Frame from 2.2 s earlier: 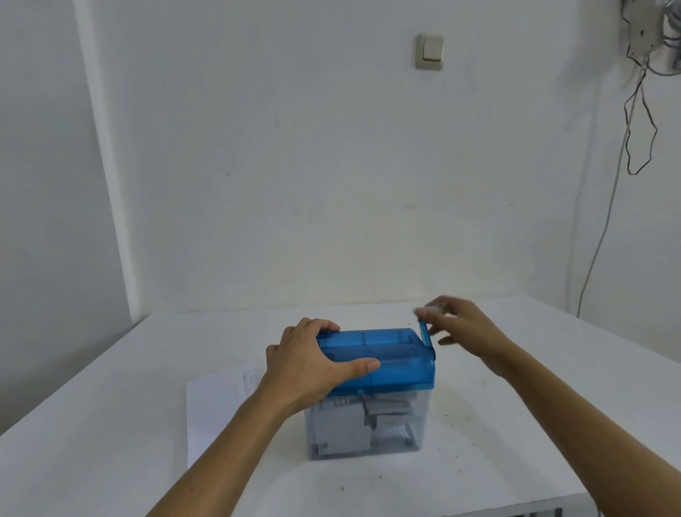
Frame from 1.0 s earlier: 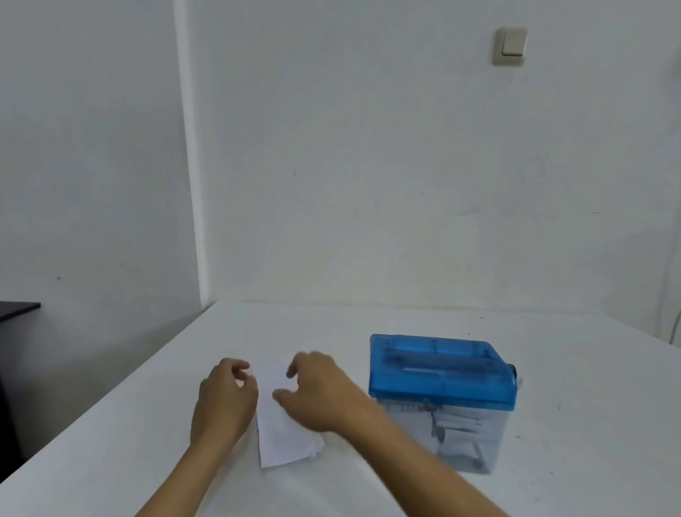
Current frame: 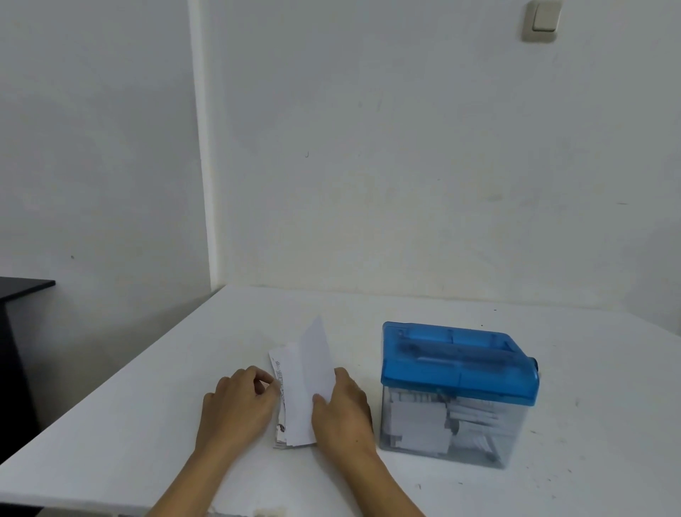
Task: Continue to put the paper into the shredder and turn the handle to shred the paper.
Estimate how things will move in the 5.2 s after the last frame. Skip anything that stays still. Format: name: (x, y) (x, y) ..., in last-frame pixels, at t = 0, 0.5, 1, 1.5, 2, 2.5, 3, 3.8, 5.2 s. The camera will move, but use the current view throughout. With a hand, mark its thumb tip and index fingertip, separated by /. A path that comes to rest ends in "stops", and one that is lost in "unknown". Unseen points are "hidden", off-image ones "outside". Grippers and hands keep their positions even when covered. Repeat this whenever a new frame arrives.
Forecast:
blue shredder crank handle: (535, 368) (535, 368) (535, 368) (535, 368) hidden hidden hidden hidden (542, 388)
blank white paper strip: (310, 386) (307, 388) (306, 365) (301, 322) (423, 275) (451, 302) (446, 305) (449, 315) (453, 322)
left hand: (273, 377)/(274, 381) (282, 386)/(283, 386) (275, 377)/(286, 386) (282, 307)/(295, 297) (397, 262)/(409, 250) (420, 315)/(412, 298) (426, 321)/(421, 303) (427, 322)/(420, 310) (439, 330)/(424, 315)
right hand: (319, 388)/(329, 369) (306, 397)/(330, 364) (317, 369)/(321, 358) (310, 323)/(303, 317) (426, 275)/(412, 259) (445, 301)/(444, 295) (441, 318)/(436, 302) (445, 329)/(450, 333) (556, 421)/(553, 416)

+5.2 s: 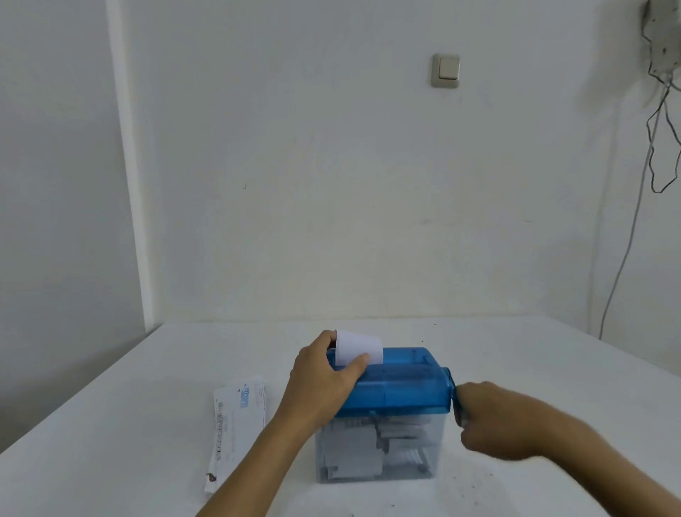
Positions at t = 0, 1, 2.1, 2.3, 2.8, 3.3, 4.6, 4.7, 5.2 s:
blue shredder crank handle: (455, 400) (457, 409) (457, 425) (468, 404) (447, 371) (465, 420) (461, 362) (449, 350) (455, 370)
left hand: (365, 354)/(352, 341) (397, 373)/(362, 345) (391, 368)/(349, 343) (392, 369)/(350, 346) (391, 372)/(349, 344) (388, 370)/(348, 350) (393, 376)/(358, 357) (392, 376)/(358, 358) (331, 323)/(332, 323)
right hand: (471, 429)/(468, 425) (445, 396)/(443, 430) (452, 400)/(457, 441) (464, 429)/(490, 434) (431, 365)/(431, 377) (465, 450)/(480, 447) (464, 342)/(463, 362) (444, 327)/(446, 339) (381, 312)/(381, 313)

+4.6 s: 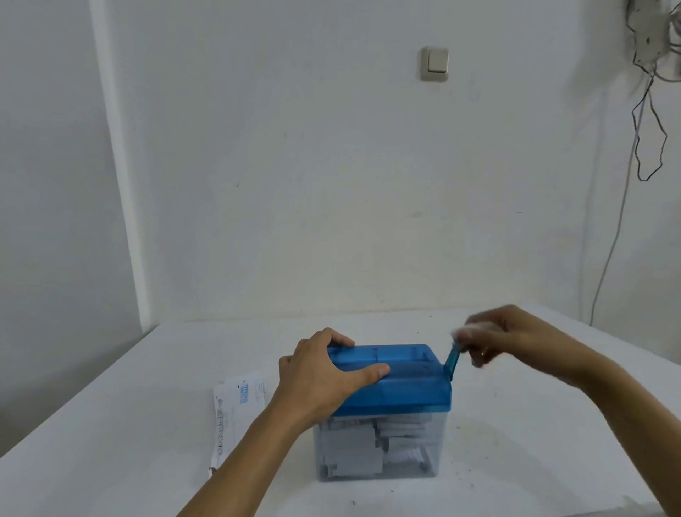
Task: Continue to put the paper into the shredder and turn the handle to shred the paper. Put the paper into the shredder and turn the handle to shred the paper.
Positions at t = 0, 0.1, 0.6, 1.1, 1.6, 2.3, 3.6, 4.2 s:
blue shredder crank handle: (454, 351) (443, 339) (449, 359) stops
paper strip with blue logo: (238, 416) (238, 416) (238, 416) (238, 416) (227, 415) (235, 408) (355, 340) (356, 343)
left hand: (388, 366)/(354, 350) (387, 366)/(354, 350) (326, 317)/(328, 317) (217, 361)/(225, 365) (213, 420)/(214, 396) (228, 404)/(233, 428) (345, 345)/(342, 345) (344, 347)/(340, 347)
right hand: (456, 331)/(456, 351) (438, 318)/(439, 329) (375, 305)/(376, 306) (235, 383)/(236, 368) (223, 436)/(260, 406) (254, 391)/(255, 401) (366, 346)/(372, 349) (463, 370)/(424, 338)

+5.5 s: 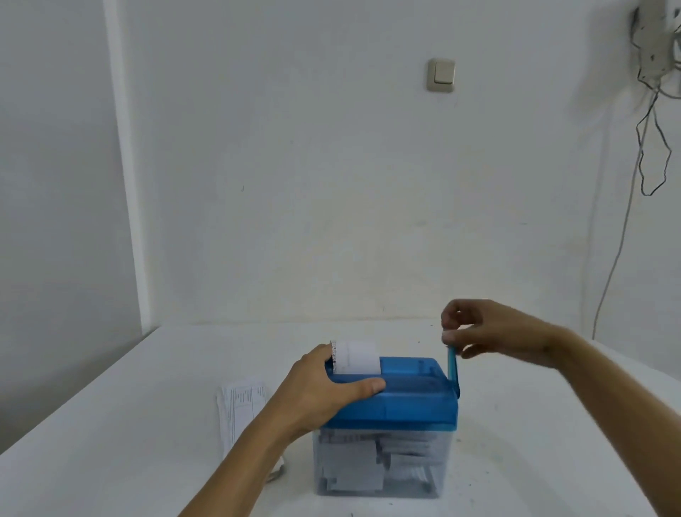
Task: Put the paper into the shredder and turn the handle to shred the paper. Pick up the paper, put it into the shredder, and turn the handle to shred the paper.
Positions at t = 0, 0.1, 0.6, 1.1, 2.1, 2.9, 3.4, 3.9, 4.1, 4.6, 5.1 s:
blue shredder crank handle: (451, 355) (447, 369) (466, 428) (451, 376) (444, 366) (461, 367) (458, 422) (446, 352) stops
paper strip with blue logo: (356, 358) (356, 358) (357, 343) (357, 343) (357, 343) (357, 343) hidden hidden hidden hidden hidden
left hand: (384, 382)/(359, 350) (384, 383)/(359, 351) (389, 379)/(350, 349) (391, 383)/(351, 349) (394, 391)/(354, 348) (392, 392)/(359, 357) (392, 390)/(359, 357) (391, 388)/(360, 357) (362, 344)/(349, 333) (217, 404)/(225, 385) (222, 432)/(225, 405)
right hand: (440, 345)/(444, 337) (430, 353)/(438, 354) (462, 424)/(493, 462) (430, 356)/(434, 361) (428, 341)/(434, 348) (460, 333)/(460, 365) (448, 408)/(450, 444) (436, 332)/(448, 326) (409, 309)/(409, 293) (236, 423)/(231, 393) (230, 439)/(267, 407)

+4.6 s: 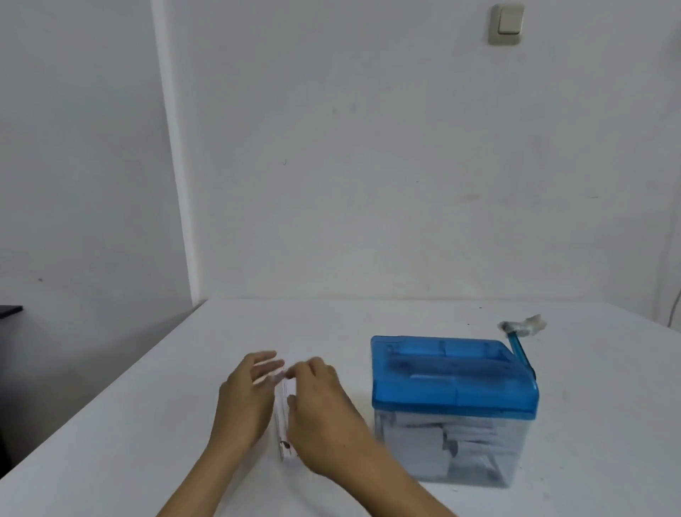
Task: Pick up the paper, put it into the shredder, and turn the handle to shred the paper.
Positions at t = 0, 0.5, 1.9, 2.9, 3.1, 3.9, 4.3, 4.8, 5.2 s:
blue shredder crank handle: (516, 338) (516, 338) (516, 338) (516, 338) (516, 338) (516, 338) (516, 354) (532, 407) (563, 387)
paper strips with printed table: (283, 407) (297, 394) (308, 375) (392, 278) (425, 304) (434, 329) (430, 332) (437, 338) (435, 340)
left hand: (272, 377)/(279, 359) (276, 404)/(278, 378) (271, 390)/(274, 384) (368, 244)/(376, 247) (406, 316)/(406, 312) (413, 336)/(410, 327) (409, 337)/(412, 325) (464, 359)/(418, 326) (460, 360)/(423, 338)
right hand: (294, 396)/(287, 367) (286, 411)/(318, 383) (318, 376)/(325, 366) (393, 281)/(380, 293) (425, 299)/(413, 300) (451, 318)/(444, 318) (517, 396)/(496, 331) (514, 437)/(509, 426) (564, 414)/(572, 410)

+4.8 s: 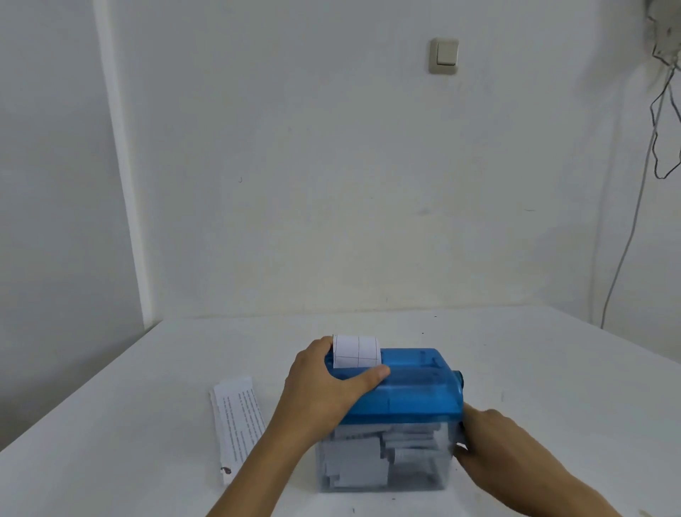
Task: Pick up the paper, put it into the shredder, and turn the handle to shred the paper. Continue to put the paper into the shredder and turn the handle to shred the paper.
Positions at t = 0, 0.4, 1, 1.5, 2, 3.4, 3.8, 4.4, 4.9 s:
blue shredder crank handle: (462, 410) (478, 390) (465, 407) (480, 374) (464, 409) (472, 426) (459, 345) (465, 429) (453, 344)
paper strips with printed table: (356, 352) (355, 354) (354, 347) (358, 330) (358, 330) (358, 330) (358, 330) hidden hidden
right hand: (448, 441)/(442, 430) (480, 415)/(487, 411) (449, 399)/(442, 416) (475, 370)/(479, 378) (451, 399)/(443, 416) (472, 458)/(499, 458) (460, 338)/(452, 330) (470, 430)/(466, 441) (450, 323)/(458, 316)

